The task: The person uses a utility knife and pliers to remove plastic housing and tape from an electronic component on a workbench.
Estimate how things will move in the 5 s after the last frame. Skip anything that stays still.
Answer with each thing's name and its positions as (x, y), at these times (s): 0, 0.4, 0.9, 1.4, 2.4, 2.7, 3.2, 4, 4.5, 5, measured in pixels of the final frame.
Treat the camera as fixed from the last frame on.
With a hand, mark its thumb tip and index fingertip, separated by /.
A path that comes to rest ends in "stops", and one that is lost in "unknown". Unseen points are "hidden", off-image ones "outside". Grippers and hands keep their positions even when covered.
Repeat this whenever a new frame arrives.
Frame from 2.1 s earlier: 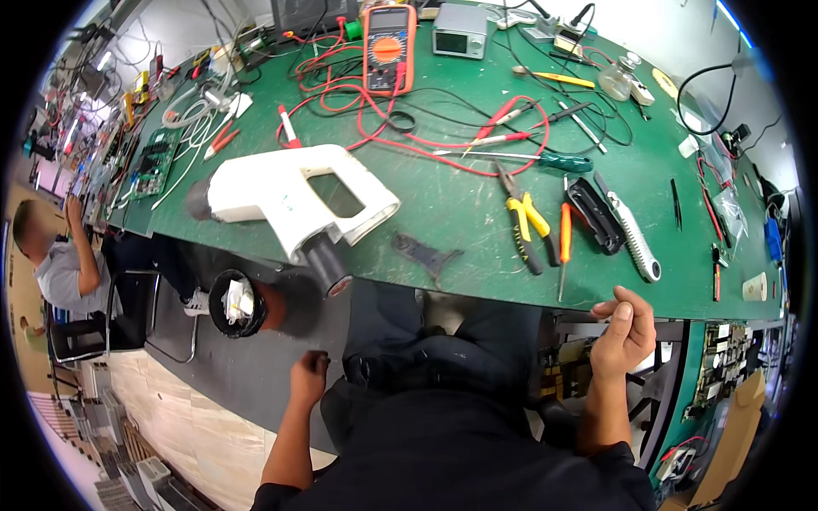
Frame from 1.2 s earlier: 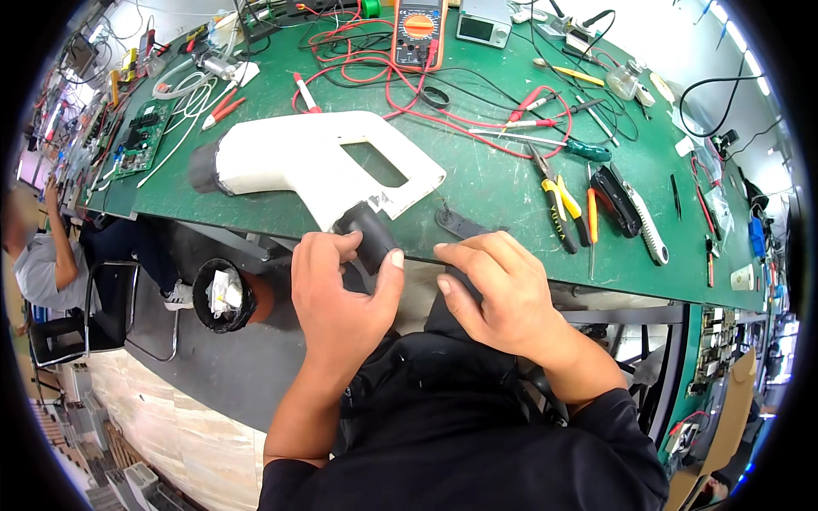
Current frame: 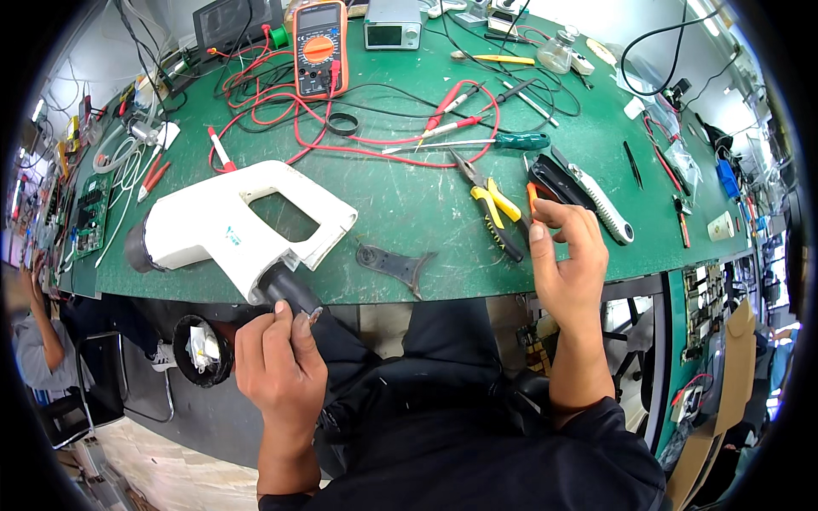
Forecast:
white charging gun with black rubber sleeve: (233, 222) (228, 226) (223, 228) (228, 229) (257, 214) (247, 217) (244, 216) (244, 217) (255, 212) (244, 217)
silver utility knife: (597, 201) (597, 201) (597, 201) (587, 183) (406, 337) (409, 358) (400, 368) (474, 284) (541, 264) (308, 126)
left hand: (298, 315)/(285, 308) (308, 318)/(278, 309) (292, 318)/(274, 312) (284, 320)/(271, 312) (319, 318)/(292, 313) (313, 324)/(290, 315) (314, 324)/(288, 314) (319, 317)/(289, 314) (328, 311)/(295, 310) (316, 321)/(293, 311)
right hand: (538, 228)/(542, 207) (567, 228)/(574, 210) (562, 234)/(569, 227) (596, 205)/(610, 192) (433, 365)/(421, 328) (433, 388)/(420, 339) (421, 398)/(412, 347) (512, 341)/(477, 286) (526, 301)/(538, 208) (252, 159)/(273, 137)

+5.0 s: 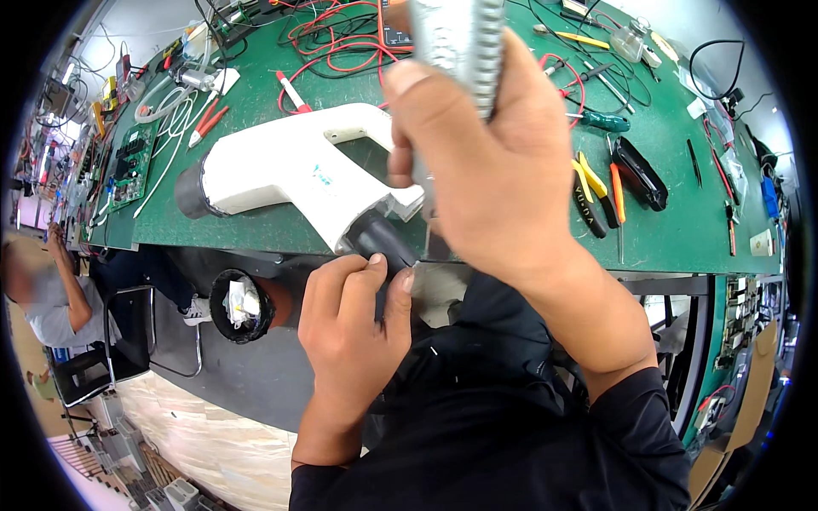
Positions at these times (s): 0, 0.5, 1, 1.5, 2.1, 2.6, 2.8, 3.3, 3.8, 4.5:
white charging gun with black rubber sleeve: (308, 167) (294, 166) (284, 165) (293, 164) (288, 165) (288, 163) (276, 165) (274, 160) (248, 162) (250, 167)
silver utility knife: (454, 57) (375, 69) (354, 65) (372, 61) (359, 66) (357, 65) (346, 68) (339, 65) (316, 61) (293, 58)
left hand: (403, 276)/(381, 264) (399, 280)/(375, 271) (388, 275)/(375, 273) (386, 274)/(373, 274) (394, 272)/(375, 274) (399, 272)/(376, 275) (397, 269)/(379, 275) (393, 265)/(374, 283) (393, 271)/(375, 284) (407, 268)/(363, 267)
right hand: (400, 75)/(411, 62) (336, 110)/(363, 92) (317, 108)/(356, 93) (333, 99)/(367, 95) (317, 99)/(354, 100) (322, 99)/(356, 96) (316, 102)/(354, 95) (315, 105)/(348, 103) (298, 105)/(333, 101) (282, 103)/(310, 96)

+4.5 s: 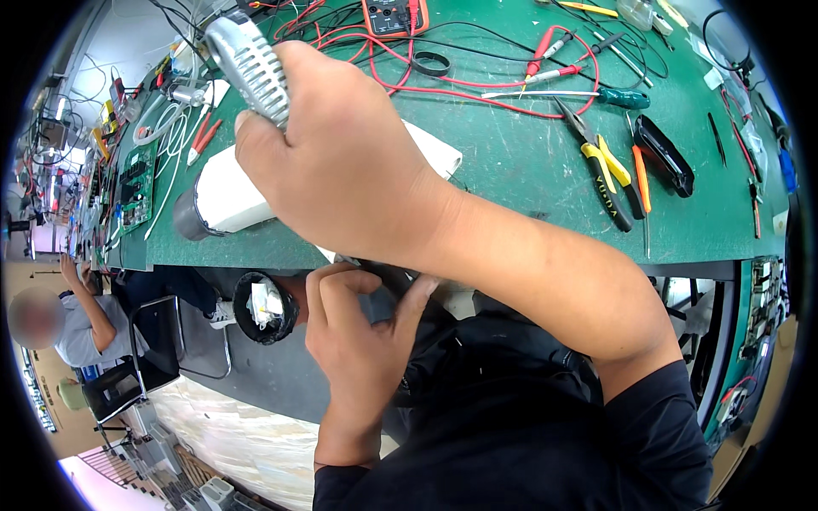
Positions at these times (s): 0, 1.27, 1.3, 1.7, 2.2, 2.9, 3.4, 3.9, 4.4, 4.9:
white charging gun with black rubber sleeve: (240, 192) (257, 184) (258, 184) (243, 192) (271, 173) (244, 183) (257, 177) (245, 180) (260, 173) (264, 174)
silver utility knife: (257, 77) (295, 71) (295, 72) (273, 75) (303, 53) (270, 70) (279, 70) (255, 72) (269, 65) (268, 81)
left hand: (418, 279)/(370, 283) (396, 281)/(379, 293) (396, 281)/(379, 293) (395, 284)/(381, 293) (387, 272)/(373, 283) (389, 273)/(374, 284) (386, 270)/(372, 283) (397, 273)/(372, 279) (405, 261)/(373, 278) (391, 264)/(374, 276)
right hand: (253, 129)/(284, 114) (280, 124)/(314, 113) (280, 125)/(314, 114) (270, 124)/(302, 111) (276, 91)/(319, 90) (261, 122)/(292, 109) (263, 120)/(301, 107) (248, 124)/(281, 108) (261, 106)/(291, 108) (258, 131)/(291, 118)

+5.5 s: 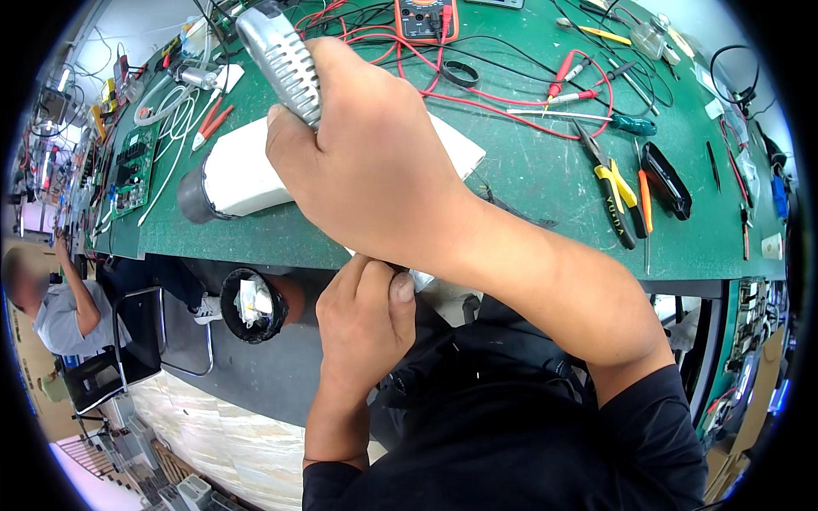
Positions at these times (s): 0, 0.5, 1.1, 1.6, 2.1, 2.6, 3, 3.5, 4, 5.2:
white charging gun with black rubber sleeve: (265, 170) (274, 169) (270, 170) (297, 166) (297, 166) (294, 169) (293, 170) (316, 165) (314, 167) (325, 162)
silver utility knife: (289, 73) (288, 57) (273, 64) (303, 47) (299, 55) (296, 65) (287, 64) (327, 56) (328, 52) (556, 262)
left hand: (407, 272)/(396, 269) (408, 271)/(393, 283) (426, 265)/(398, 280) (416, 269)/(393, 285) (409, 265)/(393, 277) (406, 265)/(394, 279) (404, 273)/(390, 283) (427, 260)/(392, 279) (422, 260)/(393, 277) (421, 265)/(387, 278)
right hand: (286, 126)/(319, 113) (278, 114)/(313, 94) (261, 112)/(299, 90) (290, 96)/(316, 81) (279, 104)/(313, 85) (280, 114)/(312, 91) (270, 100)/(303, 84) (274, 89)/(316, 20) (284, 99)/(310, 33) (507, 260)/(533, 219)

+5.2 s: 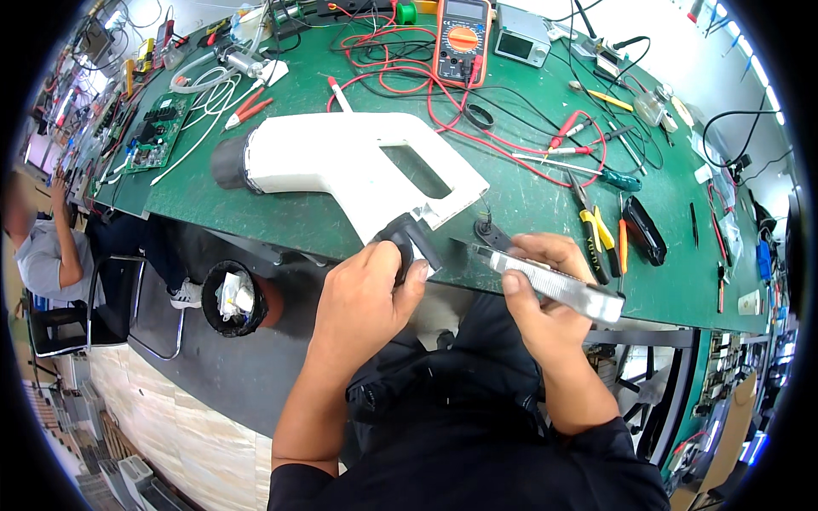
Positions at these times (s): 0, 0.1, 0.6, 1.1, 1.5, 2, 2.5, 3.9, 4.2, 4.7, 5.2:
silver utility knife: (539, 278) (537, 287) (505, 306) (483, 294) (483, 296) (485, 295) (484, 293) (475, 304) (485, 298) (484, 289) (497, 268)
right hand: (498, 273)/(524, 241) (503, 287)/(523, 253) (481, 322)/(513, 284) (465, 305)/(470, 272) (465, 306)/(469, 279) (467, 306)/(476, 278) (468, 308)/(476, 275) (456, 309)/(463, 292) (463, 300)/(470, 284) (460, 288)/(468, 269) (461, 269)/(464, 238)

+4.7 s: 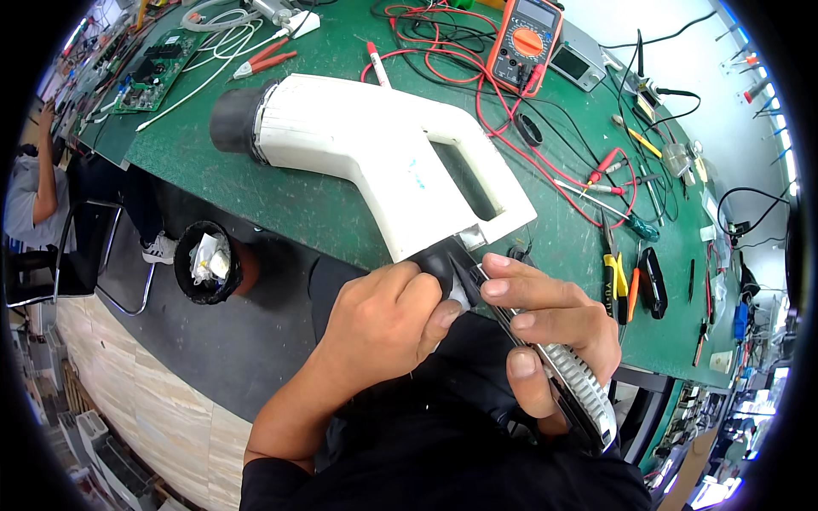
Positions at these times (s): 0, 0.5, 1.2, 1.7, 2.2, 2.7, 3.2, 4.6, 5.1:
silver utility knife: (538, 347) (567, 336) (599, 256) (552, 351) (546, 342) (521, 353) (517, 361) (616, 259) (592, 161)
left hand: (454, 303)/(419, 309) (454, 302)/(422, 306) (452, 299)/(419, 298) (447, 295)/(418, 299) (451, 295)/(419, 300) (452, 297)/(419, 300) (452, 299)/(418, 304) (431, 293)/(406, 299) (436, 293)/(401, 291)
right hand: (513, 342)/(523, 321) (527, 327)/(536, 292) (550, 261)/(529, 228) (531, 350)/(534, 319) (526, 345)/(535, 313) (496, 349)/(507, 331) (488, 345)/(504, 333) (540, 253)/(516, 235) (562, 175)/(547, 173)

